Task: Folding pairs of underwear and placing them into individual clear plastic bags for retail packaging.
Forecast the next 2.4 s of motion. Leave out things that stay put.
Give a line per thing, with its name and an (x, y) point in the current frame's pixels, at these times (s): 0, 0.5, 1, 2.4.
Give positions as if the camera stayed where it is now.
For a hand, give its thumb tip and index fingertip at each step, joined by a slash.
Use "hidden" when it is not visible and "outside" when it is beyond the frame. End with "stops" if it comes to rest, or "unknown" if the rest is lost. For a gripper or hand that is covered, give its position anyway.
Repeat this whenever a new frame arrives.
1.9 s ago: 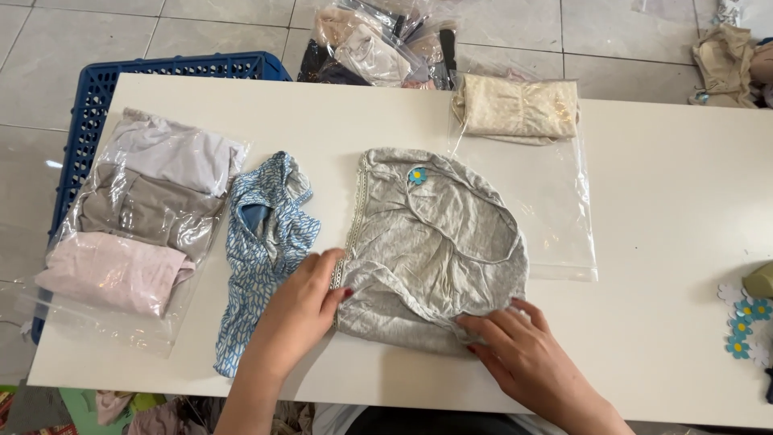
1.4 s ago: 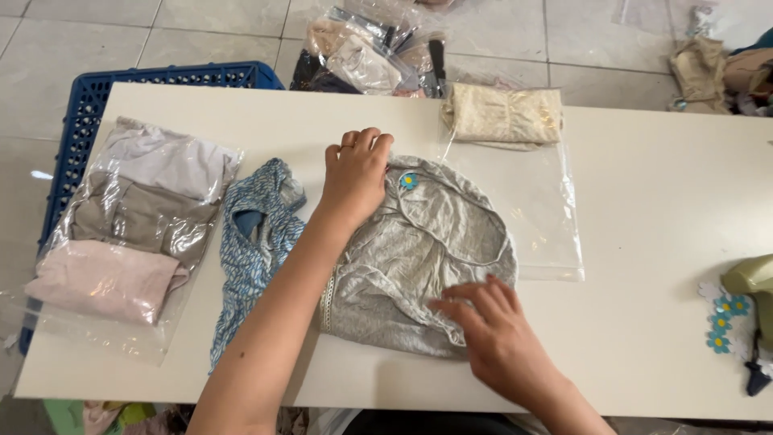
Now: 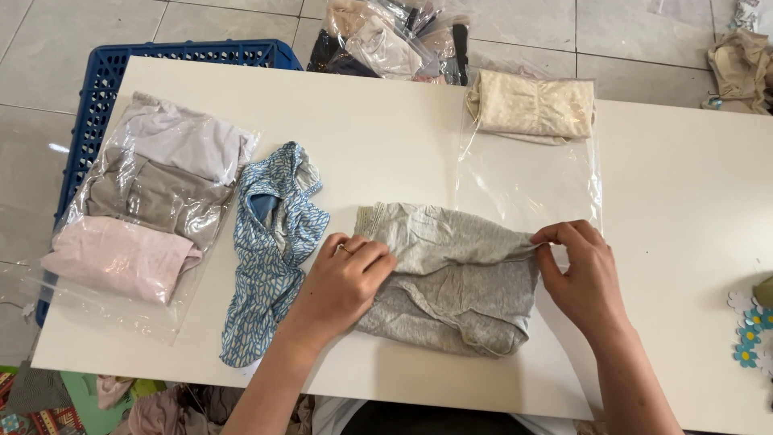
gray lace-trimmed underwear: (444, 278) (447, 274) (397, 250) (440, 253)
left hand: (383, 261)/(393, 259) (420, 258)/(426, 214) (369, 266)/(335, 225) (361, 313)/(385, 286)
right hand: (543, 250)/(535, 243) (483, 293)/(475, 265) (435, 321)/(427, 296) (520, 296)/(477, 278)

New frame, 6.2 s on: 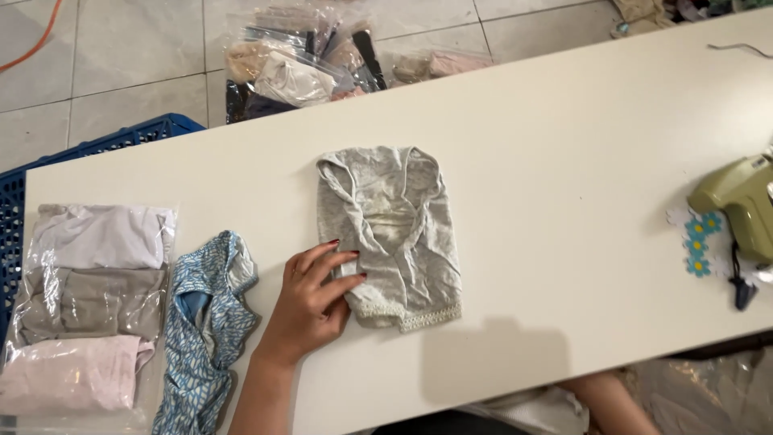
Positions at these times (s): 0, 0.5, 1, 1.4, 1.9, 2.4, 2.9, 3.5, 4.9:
gray lace-trimmed underwear: (389, 238) (388, 242) (387, 255) (377, 257) (363, 250) (362, 236) stops
empty clear plastic zip bag: hidden hidden hidden hidden hidden hidden (729, 361) (754, 373) outside
left hand: (350, 294)/(362, 280) (359, 314)/(364, 296) (354, 315)/(357, 307) (319, 285)/(319, 263) (348, 307)/(348, 267) (335, 283)/(334, 249) (330, 275)/(330, 245) (331, 272)/(332, 245) (346, 295)/(346, 257)

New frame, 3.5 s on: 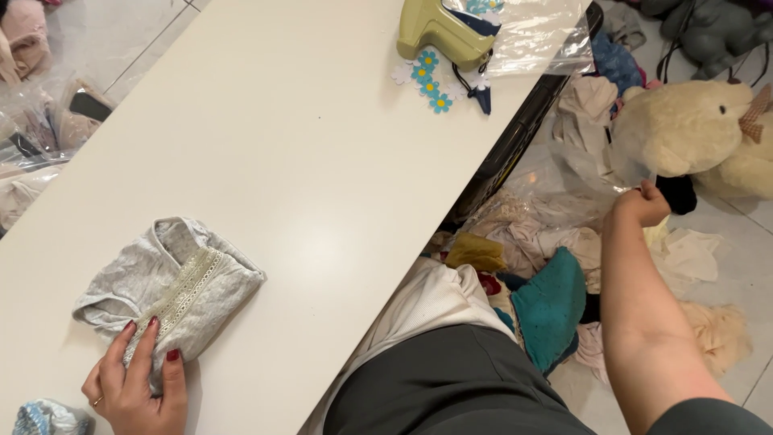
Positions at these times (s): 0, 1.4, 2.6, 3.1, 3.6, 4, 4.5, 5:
empty clear plastic zip bag: (586, 169) (543, 2) (247, 239) (241, 252) (200, 296) (92, 366) (184, 278) (240, 277)
left hand: (173, 352)/(157, 326) (191, 365)/(172, 330) (243, 311)/(217, 281) (316, 247)/(296, 228) (188, 318)/(147, 275) outside outside (142, 315)/(110, 300)
right hand: (642, 191)/(644, 180) (571, 15)/(600, 19) (272, 195)/(251, 188) (254, 238)/(280, 232) (256, 254)/(260, 241) (270, 200)/(253, 215) (250, 154)/(230, 147) (266, 174)/(245, 143)

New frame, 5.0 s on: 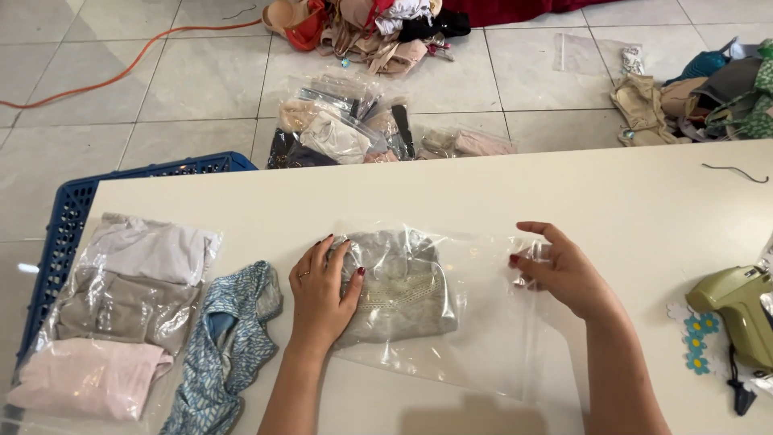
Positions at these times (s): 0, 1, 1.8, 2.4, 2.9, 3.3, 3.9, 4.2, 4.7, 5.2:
empty clear plastic zip bag: (441, 308) (470, 223) (448, 213) (441, 213) (447, 212) (447, 214) (439, 206) (435, 199) (445, 219) (441, 236)
left hand: (361, 272)/(351, 244) (375, 300)/(376, 265) (498, 295)/(487, 259) (480, 283)/(483, 279) (482, 289)/(468, 293) (477, 285)/(458, 293) (490, 285)/(478, 282) (480, 282)/(479, 283) (461, 267)/(445, 287) (441, 267)/(425, 295)
right hand: (522, 262)/(520, 228) (546, 211)/(572, 186) (517, 237)/(513, 214) (504, 243)/(493, 219) (507, 245)/(494, 221) (500, 247)/(482, 229) (499, 248)/(481, 254) (491, 246)/(481, 260) (483, 266)/(490, 266) (482, 279)/(490, 279)

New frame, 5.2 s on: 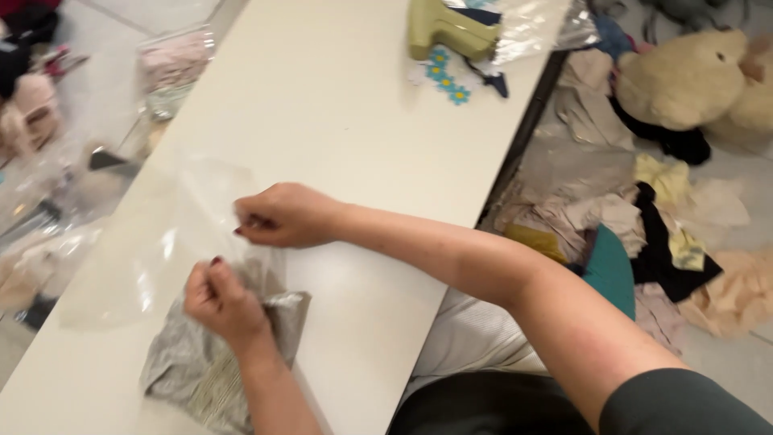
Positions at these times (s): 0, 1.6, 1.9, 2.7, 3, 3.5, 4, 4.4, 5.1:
empty clear plastic zip bag: (169, 248) (278, 165) (300, 204) (272, 208) (280, 222) (292, 212) (288, 212) (293, 212) (304, 221)
right hand: (244, 233)/(255, 224) (318, 231)/(351, 250) (362, 306)/(384, 304) (342, 276)/(316, 259) (349, 278)/(315, 252) (332, 272)/(312, 238) (326, 272)/(303, 236) (333, 271)/(307, 234) (366, 283)/(338, 252)

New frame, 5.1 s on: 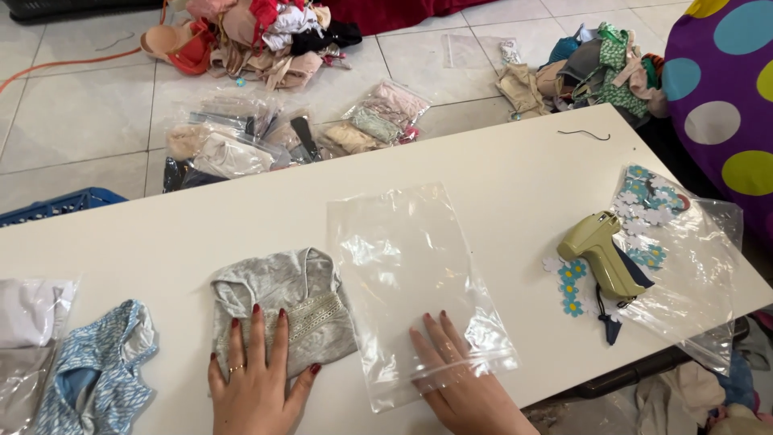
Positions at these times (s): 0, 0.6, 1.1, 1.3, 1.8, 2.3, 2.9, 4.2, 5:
gray lace-trimmed underwear: (284, 314) (284, 314) (279, 348) (278, 355) (278, 389) (299, 388) (315, 362) hidden (599, 375)
empty clear plastic zip bag: (417, 292) (451, 273) (445, 286) (445, 286) (445, 286) (445, 286) (445, 286) (432, 272) (439, 275)
left hand: (312, 366)/(282, 316) (350, 390)/(318, 338) (292, 391)/(299, 350) (296, 402)/(300, 362) outside/(276, 398) (261, 412)/(186, 352) (306, 390)/(295, 348) (438, 408)/(430, 373) (428, 369)/(420, 338)
right hand: (415, 377)/(413, 333) (455, 391)/(461, 376) (363, 429)/(346, 400) (352, 412)/(321, 366) (369, 396)/(346, 379) (362, 357)/(354, 321) (311, 414)/(304, 365) unknown

